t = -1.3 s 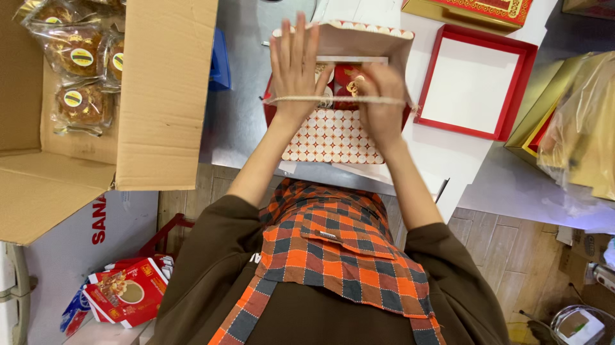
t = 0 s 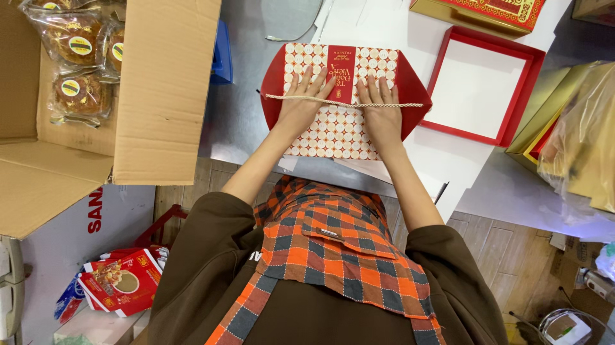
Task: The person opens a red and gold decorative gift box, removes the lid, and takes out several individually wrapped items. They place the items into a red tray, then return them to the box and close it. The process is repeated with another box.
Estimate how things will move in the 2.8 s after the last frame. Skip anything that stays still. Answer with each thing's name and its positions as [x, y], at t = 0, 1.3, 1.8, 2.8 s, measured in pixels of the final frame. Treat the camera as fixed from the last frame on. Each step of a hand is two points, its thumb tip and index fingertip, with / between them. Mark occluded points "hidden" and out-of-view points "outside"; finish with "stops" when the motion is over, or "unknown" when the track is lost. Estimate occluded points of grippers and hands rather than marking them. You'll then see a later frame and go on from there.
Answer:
left hand: [316, 99]/[334, 76] [324, 95]/[340, 76] [342, 116]/[350, 97] [345, 110]/[350, 99]
right hand: [362, 100]/[360, 79] [364, 100]/[357, 83] [359, 115]/[361, 106] [350, 118]/[363, 104]

